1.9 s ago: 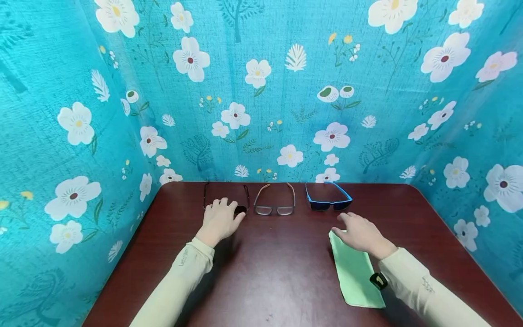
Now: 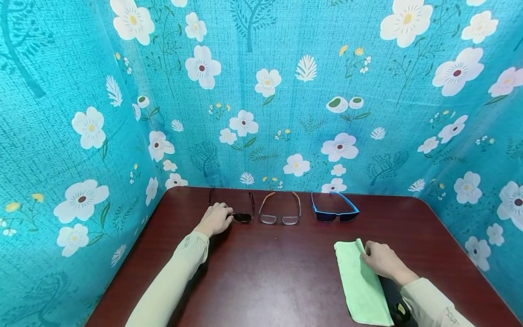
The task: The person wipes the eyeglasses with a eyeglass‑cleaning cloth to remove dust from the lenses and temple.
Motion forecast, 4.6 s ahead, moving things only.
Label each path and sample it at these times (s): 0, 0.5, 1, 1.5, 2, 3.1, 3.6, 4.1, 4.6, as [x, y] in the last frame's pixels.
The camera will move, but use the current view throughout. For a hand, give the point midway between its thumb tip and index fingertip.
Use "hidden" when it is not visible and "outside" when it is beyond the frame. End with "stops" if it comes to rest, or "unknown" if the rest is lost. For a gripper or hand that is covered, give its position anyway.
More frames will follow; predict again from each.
black aviator sunglasses: [233, 214] [233, 214] [234, 211] [236, 211] [248, 214] [270, 226] [280, 230] stops
light green cleaning cloth: [362, 282] [362, 281] [358, 280] [354, 277] [348, 268] [329, 250] [310, 252] [310, 242] [304, 235]
left hand: [237, 216] [237, 216] [235, 216] [236, 216] [247, 218] [271, 228] [280, 231] [284, 231] [286, 231]
right hand: [370, 257] [369, 254] [359, 250] [354, 247] [354, 243] [335, 229] [315, 230] [307, 240] [302, 246]

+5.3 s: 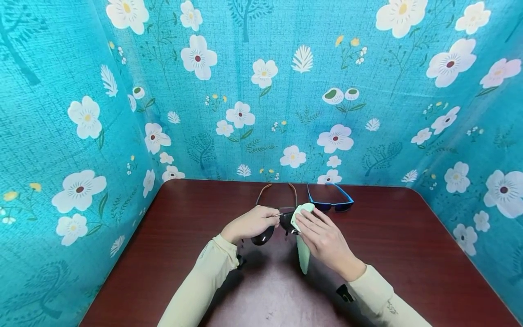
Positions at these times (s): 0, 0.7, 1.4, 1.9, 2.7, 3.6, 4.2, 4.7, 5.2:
light green cleaning cloth: [303, 238] [305, 250] [305, 248] [303, 235] [316, 252] [318, 248] [314, 246] [313, 243] [318, 254]
left hand: [282, 222] [286, 228] [289, 231] [286, 225] [283, 229] [284, 218] stops
right hand: [301, 228] [296, 232] [299, 230] [305, 234] [317, 222] [320, 220] [318, 219] [318, 221] [313, 230]

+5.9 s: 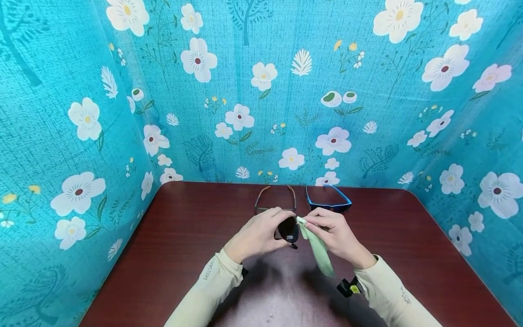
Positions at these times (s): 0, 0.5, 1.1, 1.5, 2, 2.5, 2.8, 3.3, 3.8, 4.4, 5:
black aviator sunglasses: [286, 228] [286, 227] [285, 226] [282, 226] [279, 224] [280, 225] [281, 224] [283, 223] [284, 222] [284, 218] [280, 205]
light green cleaning cloth: [320, 250] [317, 246] [327, 248] [324, 249] [332, 248] [331, 252] [330, 252] [327, 248] [333, 249] [337, 248] [336, 239]
left hand: [298, 231] [294, 227] [297, 227] [297, 228] [293, 224] [295, 226] [295, 227] [295, 225] [290, 223] [285, 224] [282, 207]
right hand: [309, 225] [310, 222] [316, 223] [310, 221] [322, 219] [321, 222] [315, 221] [314, 221] [317, 222] [328, 219] [331, 211]

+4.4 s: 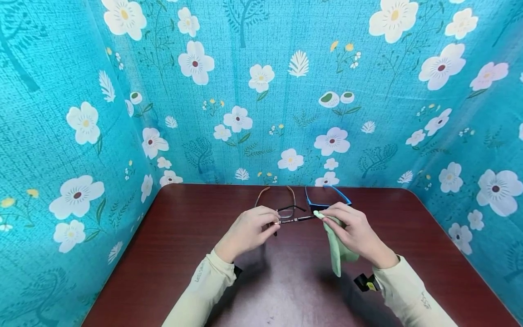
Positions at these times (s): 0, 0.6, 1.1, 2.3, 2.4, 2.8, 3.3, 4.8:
black aviator sunglasses: [282, 219] [278, 206] [276, 204] [286, 210] [286, 210] [285, 208] [286, 204] [285, 212]
light green cleaning cloth: [336, 248] [335, 239] [343, 243] [304, 247] [306, 249] [306, 249] [302, 255] [302, 258]
left hand: [284, 225] [280, 208] [271, 203] [282, 209] [283, 209] [283, 206] [281, 204] [284, 212]
right hand: [326, 219] [329, 211] [340, 212] [295, 204] [293, 206] [290, 213] stops

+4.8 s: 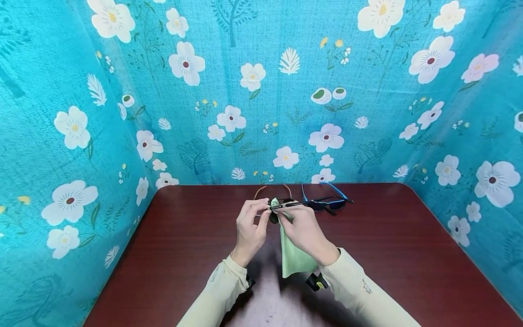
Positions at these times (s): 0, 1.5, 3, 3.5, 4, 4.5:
light green cleaning cloth: [293, 253] [298, 255] [298, 249] stops
left hand: [275, 208] [259, 204] [251, 203] [257, 204] [257, 206] [263, 209]
right hand: [280, 211] [291, 209] [298, 208] stops

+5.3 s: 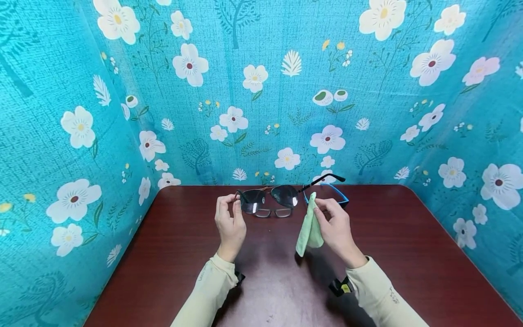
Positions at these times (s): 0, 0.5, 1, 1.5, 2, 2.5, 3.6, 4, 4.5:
black aviator sunglasses: [269, 196] [274, 202] [274, 204] [277, 208] [278, 208] [281, 213] stops
light green cleaning cloth: [310, 230] [305, 220] [305, 222] [306, 231] [304, 233] [307, 240] [319, 231] [314, 233] [312, 230]
left hand: [242, 199] [246, 200] [247, 200] [251, 201] [254, 203] [258, 205] stops
right hand: [319, 205] [321, 200] [319, 204] [312, 208] [316, 208] [319, 213] [336, 205] [325, 210] [329, 205]

